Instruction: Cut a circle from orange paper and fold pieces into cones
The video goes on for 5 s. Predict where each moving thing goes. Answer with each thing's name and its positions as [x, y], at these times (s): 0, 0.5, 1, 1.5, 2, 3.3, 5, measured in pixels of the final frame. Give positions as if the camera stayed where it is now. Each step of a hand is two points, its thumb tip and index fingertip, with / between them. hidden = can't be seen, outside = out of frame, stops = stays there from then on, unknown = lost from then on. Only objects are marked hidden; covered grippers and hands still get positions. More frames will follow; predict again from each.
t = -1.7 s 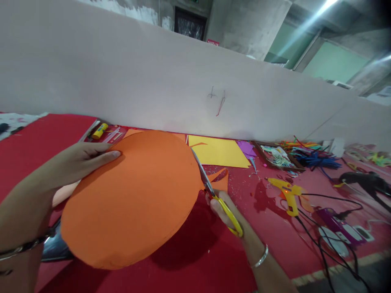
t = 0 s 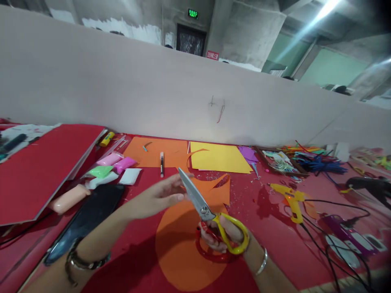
scissors with yellow and red handles: [209, 216] [198, 219] [190, 220] stops
large curved orange paper offcut: [213, 191] [213, 191] [213, 191] [200, 184] [222, 164] [153, 208] [200, 199]

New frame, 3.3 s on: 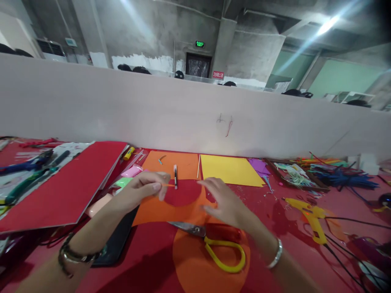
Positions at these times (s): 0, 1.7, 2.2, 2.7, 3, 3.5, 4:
large curved orange paper offcut: [180, 212] [216, 208] stops
small torn orange paper scrap: hidden [177, 204] [168, 190] [176, 187] [180, 178] [183, 187] [181, 187]
left hand: [163, 184]/[157, 201] [173, 195]/[180, 199] [161, 181]/[161, 189] unknown
right hand: [202, 207]/[199, 186] [171, 199]/[175, 187] [171, 188]/[174, 189] [176, 181]/[182, 184] [173, 179]/[179, 175] [177, 178]/[185, 183] [174, 181]/[182, 183]

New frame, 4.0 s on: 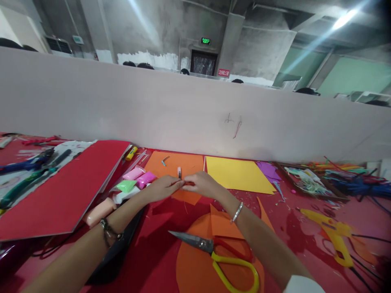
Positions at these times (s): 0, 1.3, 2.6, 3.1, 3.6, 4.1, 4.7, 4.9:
large curved orange paper offcut: [227, 225] [227, 225] [227, 225] [227, 225] [227, 225] [244, 231] [226, 219] [220, 226]
small torn orange paper scrap: [186, 195] [178, 180] [168, 170] [172, 170] [170, 170] [166, 167] stops
black and white marker pen: [180, 173] [180, 173] [180, 173] [183, 176] [209, 163] [224, 172] stops
left hand: [186, 183]/[180, 193] [181, 164]/[177, 174] [171, 158]/[170, 155] [179, 170]/[180, 166] [181, 171]/[182, 165] [224, 229]/[225, 209] [220, 217]/[220, 215] [213, 204]/[207, 210]
right hand: [179, 188]/[188, 189] [184, 174]/[189, 180] [187, 159]/[186, 154] [181, 190]/[179, 192] [216, 177]/[211, 176] [227, 198]/[225, 191] [222, 216]/[220, 213] [215, 206]/[217, 212]

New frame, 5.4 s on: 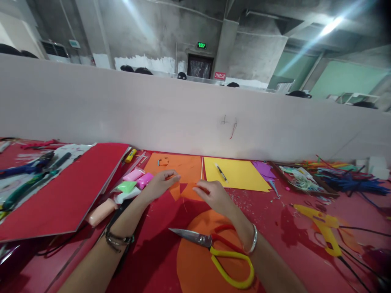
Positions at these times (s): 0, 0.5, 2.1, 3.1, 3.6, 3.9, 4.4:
large curved orange paper offcut: [192, 194] [192, 208] [196, 199] [198, 205] [200, 207] [197, 200] [195, 200]
left hand: [180, 176]/[176, 184] [184, 179]/[183, 186] [192, 185]/[183, 194] [198, 190]/[195, 199] [183, 178]/[175, 187] [198, 188]/[193, 197] [192, 185]/[184, 194]
right hand: [194, 189]/[201, 197] [192, 205]/[200, 210] [196, 194]/[198, 195] [192, 201]/[196, 185] [198, 199]/[204, 204] stops

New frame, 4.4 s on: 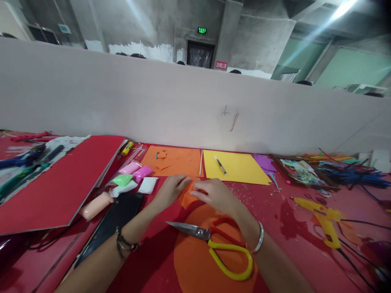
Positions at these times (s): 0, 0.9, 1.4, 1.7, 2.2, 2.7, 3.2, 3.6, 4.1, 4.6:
orange paper circle: [214, 252] [214, 252] [214, 252] [214, 252] [214, 252] [196, 254] [198, 259] [210, 281] [199, 244] [199, 240]
scissors with yellow and red handles: [206, 234] [206, 234] [206, 234] [214, 214] [223, 189] [242, 173] stops
large curved orange paper offcut: [190, 195] [183, 163] [176, 171] stops
left hand: [189, 178]/[181, 188] [186, 161]/[184, 159] [182, 165]/[181, 151] [181, 263]/[205, 237] outside/[199, 256] outside/[191, 278] unknown
right hand: [192, 193]/[199, 197] [212, 171]/[212, 166] [246, 189]/[242, 183] unknown

